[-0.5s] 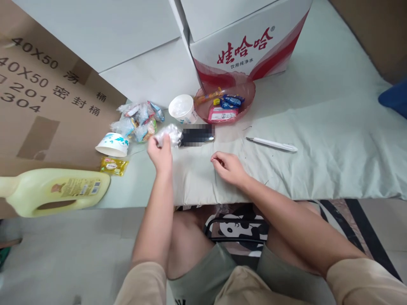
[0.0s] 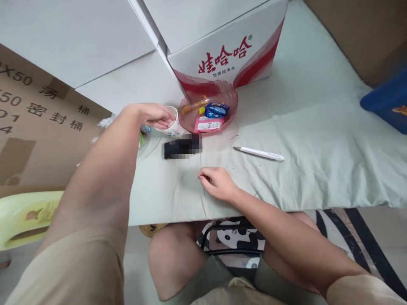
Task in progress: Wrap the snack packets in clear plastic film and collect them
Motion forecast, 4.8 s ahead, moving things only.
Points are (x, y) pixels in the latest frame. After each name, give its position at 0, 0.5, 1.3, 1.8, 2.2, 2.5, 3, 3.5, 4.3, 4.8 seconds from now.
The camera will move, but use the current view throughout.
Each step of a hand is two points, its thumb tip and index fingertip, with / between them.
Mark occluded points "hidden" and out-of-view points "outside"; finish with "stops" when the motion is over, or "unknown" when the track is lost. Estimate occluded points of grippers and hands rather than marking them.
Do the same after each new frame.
blue and red snack packets: hidden hidden hidden (83, 116) (195, 169) (198, 164) (202, 166) (202, 160) (214, 170) (215, 175)
left hand: (174, 123)/(175, 122) (175, 117)/(173, 111) (144, 138)/(130, 134) (78, 123)/(85, 129) (193, 178)/(193, 167) (194, 169)/(190, 153) (205, 173)/(198, 157) (205, 168)/(194, 153) (211, 171)/(205, 161) (199, 168)/(197, 167)
right hand: (201, 179)/(199, 182) (200, 179)/(198, 183) (202, 183)/(201, 187) (201, 184)/(201, 186) (204, 171)/(210, 152) (204, 174)/(214, 149) (213, 177)/(205, 166) (254, 159)/(253, 155) (257, 159)/(255, 154) (221, 182)/(214, 171)

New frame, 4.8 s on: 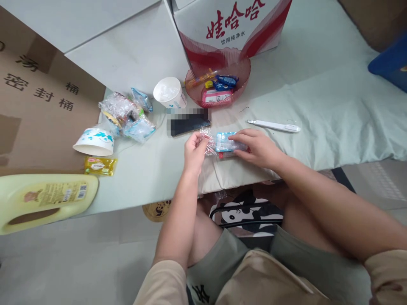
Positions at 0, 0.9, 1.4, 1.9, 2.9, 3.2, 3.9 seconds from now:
blue and red snack packets: (227, 144) (223, 142) (218, 150) (225, 149) (218, 67) (207, 84) (207, 84)
clear plastic film: (207, 142) (221, 157) (222, 172) (219, 166) (225, 156) (221, 160) (225, 162)
left hand: (209, 139)/(207, 138) (205, 161)/(207, 163) (204, 162)/(203, 152) (195, 139)/(191, 144) (191, 143)/(193, 143) (191, 140)/(194, 144) (211, 160)/(213, 148)
right hand: (234, 150)/(225, 141) (242, 158)/(241, 160) (234, 153)/(230, 140) (232, 157)/(221, 145) (217, 58)/(219, 70) (214, 125)/(212, 126) (238, 161)/(231, 151)

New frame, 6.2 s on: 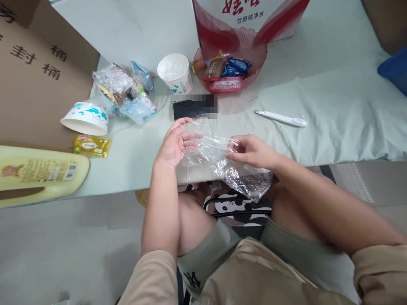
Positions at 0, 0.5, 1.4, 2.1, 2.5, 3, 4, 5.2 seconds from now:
clear plastic film: (224, 159) (228, 141) (235, 159) (230, 141) (230, 141) (226, 133) (178, 103) hidden
left hand: (185, 121)/(189, 122) (223, 135)/(223, 134) (206, 132)/(212, 145) (225, 143)/(227, 133) (212, 136)/(211, 130) (213, 135)/(201, 120) (180, 108)/(175, 107) (181, 79)/(183, 82)
right hand: (224, 158)/(234, 157) (234, 132)/(233, 136) (251, 133)/(245, 143) (239, 134)/(243, 132) (245, 131)/(243, 127) (241, 137)/(245, 132) (238, 131)/(231, 129) (237, 139)/(227, 143)

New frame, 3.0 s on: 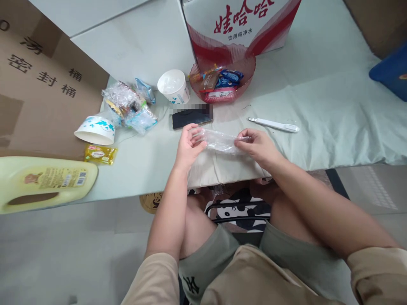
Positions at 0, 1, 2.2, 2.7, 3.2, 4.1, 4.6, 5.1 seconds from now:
clear plastic film: (219, 141) (176, 115) hidden hidden hidden hidden hidden hidden
blue and orange snack packets: (141, 120) (141, 120) (141, 120) (141, 120) (153, 121) (224, 146) (223, 141) (215, 130)
left hand: (207, 143)/(197, 130) (177, 119)/(172, 118) (178, 92)/(181, 94) (141, 116)/(134, 110) (155, 126)/(153, 123) (222, 144)/(221, 130) (215, 142)/(203, 120) (218, 139)/(203, 121)
right hand: (234, 145)/(238, 139) (231, 139)/(225, 137) (231, 146)/(221, 150) (224, 155)/(216, 159) (226, 156)/(218, 156) (231, 142)/(232, 142) (229, 149)/(231, 124) (252, 130)/(253, 121)

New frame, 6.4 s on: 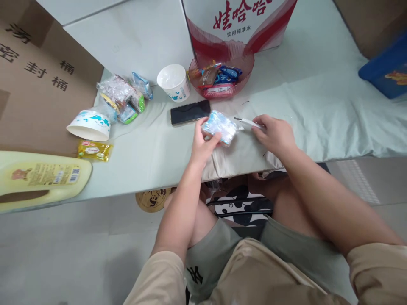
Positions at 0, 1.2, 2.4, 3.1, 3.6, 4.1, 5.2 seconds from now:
white utility knife: (256, 125) (263, 129) stops
blue and orange snack packets: (220, 128) (225, 136) (231, 140) (250, 101) (219, 81) stops
clear plastic film: hidden (203, 135) hidden (224, 145) (226, 146) (211, 149) (212, 149)
left hand: (221, 131)/(210, 119) (191, 133)/(192, 135) unknown
right hand: (253, 129)/(252, 123) (245, 138)/(239, 134) (234, 152)/(223, 131) (244, 110)/(248, 93) (220, 72)/(217, 71) (241, 159)/(228, 146) (245, 150)/(243, 132)

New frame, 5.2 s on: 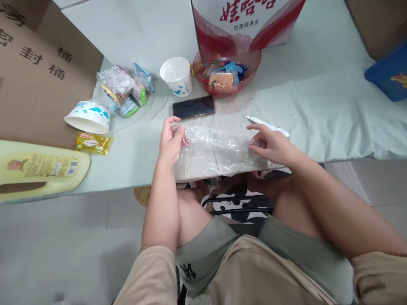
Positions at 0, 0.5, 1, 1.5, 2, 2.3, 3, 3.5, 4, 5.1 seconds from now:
clear plastic film: (215, 146) (223, 140) (219, 152) (225, 158) (228, 134) (232, 138) (231, 145) (233, 138) (231, 136) (227, 128)
left hand: (186, 125)/(179, 121) (189, 125)/(185, 120) (197, 130)/(188, 119) (203, 127)/(194, 122) (228, 138)/(228, 139) (228, 138)/(227, 132) (221, 135)/(217, 134) (227, 137)/(217, 118) (224, 131)/(218, 128) (209, 127)/(199, 123)
right hand: (248, 148)/(246, 130) (267, 128)/(264, 114) (248, 158)/(244, 154) (230, 160)/(234, 159) (240, 136)/(240, 138) (240, 133)/(239, 133) (242, 134)/(245, 129) (242, 131)/(248, 127) (240, 130)/(245, 133) (244, 125)/(249, 127)

